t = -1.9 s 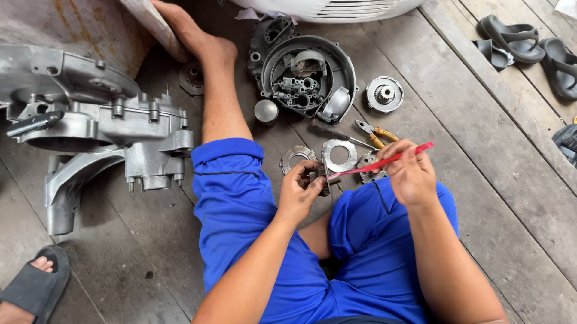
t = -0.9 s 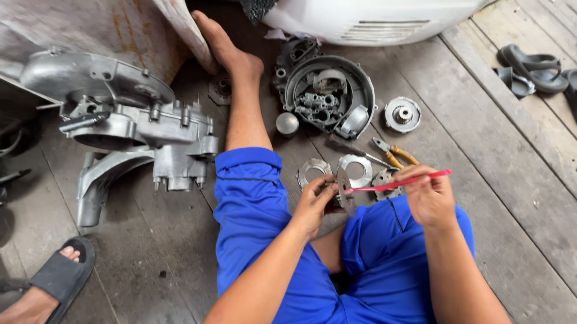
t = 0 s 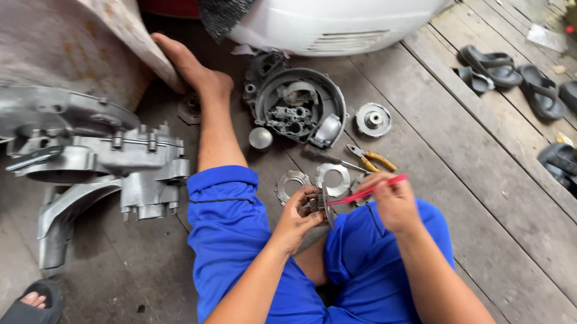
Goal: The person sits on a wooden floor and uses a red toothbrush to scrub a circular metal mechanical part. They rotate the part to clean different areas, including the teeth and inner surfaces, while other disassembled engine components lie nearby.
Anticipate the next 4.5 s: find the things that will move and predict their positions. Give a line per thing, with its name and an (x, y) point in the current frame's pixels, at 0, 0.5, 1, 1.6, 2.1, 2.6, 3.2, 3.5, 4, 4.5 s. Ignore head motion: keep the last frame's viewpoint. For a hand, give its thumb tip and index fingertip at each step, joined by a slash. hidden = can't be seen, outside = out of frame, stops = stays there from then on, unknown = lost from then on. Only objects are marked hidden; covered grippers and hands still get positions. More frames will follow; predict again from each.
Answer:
red toothbrush: (364, 193) (367, 192) (364, 194) (359, 200) (359, 200) (359, 191) (363, 187) (357, 188) (357, 189) (350, 195)
round metal gear with flat disc: (323, 207) (322, 202) (320, 205) (320, 205) (319, 208) (316, 201) (320, 200) (322, 199) (323, 199) (312, 200)
left hand: (159, 45)/(164, 43) (166, 44)/(165, 44) (169, 39)/(166, 47) (190, 40)/(158, 48) (170, 50)/(151, 49) (318, 203)/(316, 191) (329, 213)/(312, 188) (329, 212)/(317, 186) (328, 213)/(320, 191) (315, 207)/(307, 189)
right hand: (383, 183)/(366, 188) (382, 187)/(367, 190) (383, 184)/(369, 188) (380, 193)/(362, 194) (381, 192)/(365, 193) (379, 182)/(363, 188) (385, 168)/(366, 179) (376, 168)/(360, 179) (376, 169)/(359, 179) (367, 188)/(362, 184)

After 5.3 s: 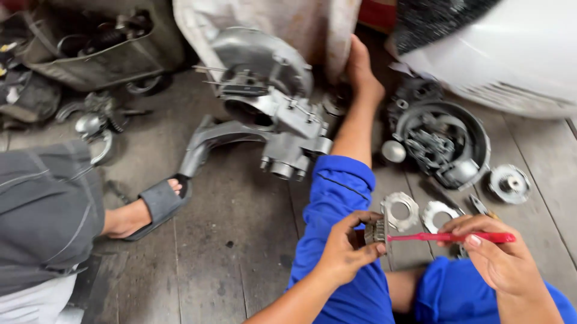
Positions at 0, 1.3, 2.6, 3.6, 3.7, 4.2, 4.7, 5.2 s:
red toothbrush: (439, 237) (505, 237) (498, 235) (494, 234) (490, 232) (512, 221) (451, 229) (500, 247)
round metal gear with flat disc: (378, 232) (448, 223) (429, 218) (439, 219) (439, 219) (427, 214) (405, 225) (438, 232)
left hand: (389, 249)/(383, 223) (445, 212)/(440, 211) (424, 206)/(429, 209) (446, 220)/(436, 209) (445, 217)/(435, 208) (432, 217)/(421, 204) (392, 160)/(398, 147) (425, 236)/(437, 226)
right hand: (472, 240)/(461, 236) (528, 242)/(518, 236) (521, 244)/(514, 238) (514, 242)/(502, 237) (514, 240)/(504, 234) (537, 236)/(531, 232) (477, 226)/(463, 235) (545, 253)/(525, 250)

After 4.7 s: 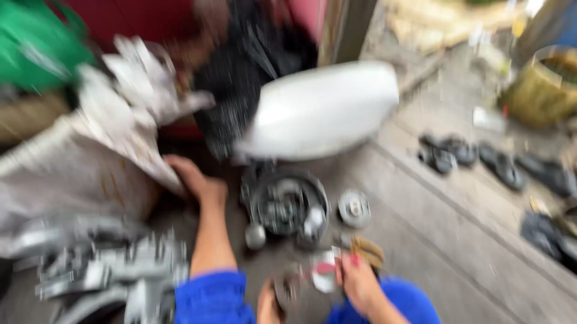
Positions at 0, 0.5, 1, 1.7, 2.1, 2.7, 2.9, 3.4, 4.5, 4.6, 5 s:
red toothbrush: (330, 266) (351, 271) (340, 278) (355, 265) (373, 250) (314, 297) (309, 311) (310, 302) (316, 285) (317, 307) (314, 306)
round metal gear with flat disc: (285, 293) (302, 289) (303, 282) (310, 288) (292, 283) (290, 285) (291, 289) (296, 289) (282, 284) (279, 283) (279, 277)
left hand: (244, 245)/(249, 228) (293, 301)/(300, 284) (290, 283)/(294, 271) (319, 300)/(301, 274) (287, 284)/(280, 270) (272, 284)/(279, 280) (273, 287)/(279, 288) (273, 284)/(280, 284) (268, 274)/(278, 275) (265, 272)/(274, 272) (266, 273)/(272, 269)
right hand: (345, 252)/(341, 266) (375, 259)/(367, 262) (355, 279)/(348, 277) (374, 253)/(362, 255) (405, 257)/(399, 251) (323, 298)/(314, 290) (323, 307)/(311, 300) (323, 307)/(314, 299) (330, 299)/(325, 293) (328, 312)/(324, 308) (324, 314)/(320, 310)

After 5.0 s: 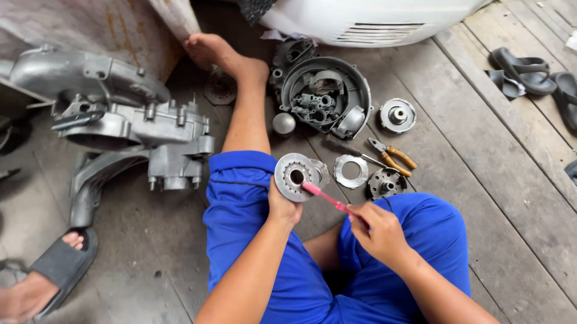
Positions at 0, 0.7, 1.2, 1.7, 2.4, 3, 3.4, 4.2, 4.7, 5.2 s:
red toothbrush: (337, 204) (338, 185) (335, 203) (342, 196) (364, 167) (344, 182) (354, 184) (358, 181) (351, 178) (356, 184)
round metal gear with flat disc: (297, 177) (299, 178) (295, 172) (298, 175) (332, 195) (311, 179) (307, 177) (315, 185) stops
left hand: (284, 171)/(291, 169) (283, 179)/(291, 170) (280, 174)/(288, 163) (293, 172)/(283, 154) (329, 192)/(330, 181) (319, 183)/(308, 170) (311, 177)/(306, 167) (325, 191)/(313, 169) (325, 189)/(318, 175) (322, 183)/(316, 174)
right hand: (347, 213)/(344, 209) (352, 204)/(348, 195) (350, 214)/(344, 206) (352, 207)/(352, 197) (356, 186)/(354, 191) (354, 195)/(348, 188) (362, 193)/(357, 187) (370, 188)/(361, 182) (365, 185)/(355, 178) (367, 190)/(360, 181)

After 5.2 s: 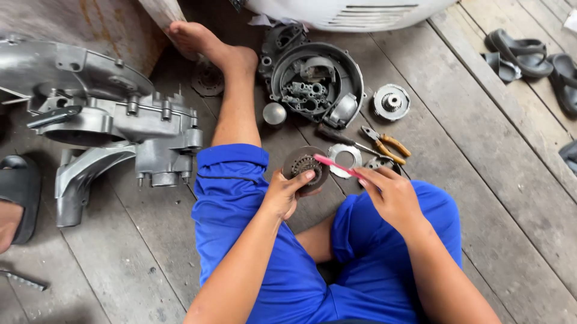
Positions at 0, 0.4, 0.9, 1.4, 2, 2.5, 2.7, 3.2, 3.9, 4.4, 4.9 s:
red toothbrush: (350, 172) (343, 173) (349, 177) (355, 177) (356, 180) (353, 175) (345, 168) (339, 183) (338, 185) (328, 192) (318, 186)
round metal gear with flat disc: (306, 171) (318, 183) (315, 188) (315, 194) (311, 192) (305, 180) (308, 172) (298, 169) (302, 174) (296, 167) (294, 165)
left hand: (315, 172)/(309, 162) (329, 190)/(323, 175) (330, 197)/(322, 184) (325, 206)/(319, 195) (325, 198)/(319, 185) (317, 185)/(310, 172) (317, 180)/(308, 163) (310, 180)/(294, 162) (311, 181)/(296, 162) (303, 164)/(291, 154) (300, 161)/(287, 157)
right hand: (361, 178)/(353, 169) (358, 180)/(350, 172) (361, 178)/(353, 174) (366, 174)/(360, 171) (370, 176)/(363, 174) (359, 180)/(351, 174) (354, 181)/(347, 172) (347, 191)/(339, 183) (345, 190)/(338, 183) (332, 207)/(328, 195) (323, 205)/(321, 195)

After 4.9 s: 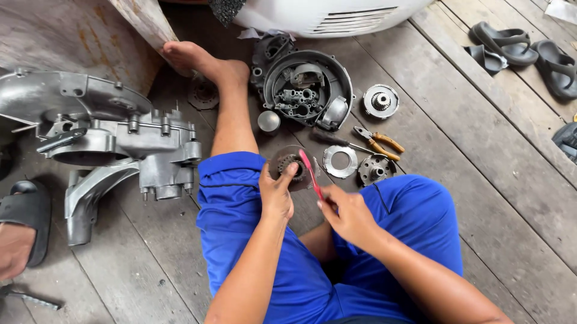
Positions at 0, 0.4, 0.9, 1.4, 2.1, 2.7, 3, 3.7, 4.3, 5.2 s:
red toothbrush: (316, 185) (318, 196) (316, 194) (314, 193) (316, 202) (312, 199) (311, 200) (316, 188) (325, 191) (333, 179)
left hand: (296, 163)/(284, 160) (296, 162)/(280, 155) (293, 162)/(279, 158) (291, 163)/(274, 158) (299, 164)/(283, 161) (292, 169)/(278, 165) (292, 164)/(275, 162) (302, 169)/(283, 160) (308, 172)/(288, 159) (311, 180)/(291, 159)
right hand: (322, 204)/(318, 194) (321, 209)/(318, 200) (318, 210)/(317, 201) (317, 211)/(317, 200) (313, 215)/(314, 203) (313, 214)/(314, 207) (312, 213)/(310, 203) (319, 202)/(315, 194) (326, 203)/(324, 194) (339, 184)/(336, 179)

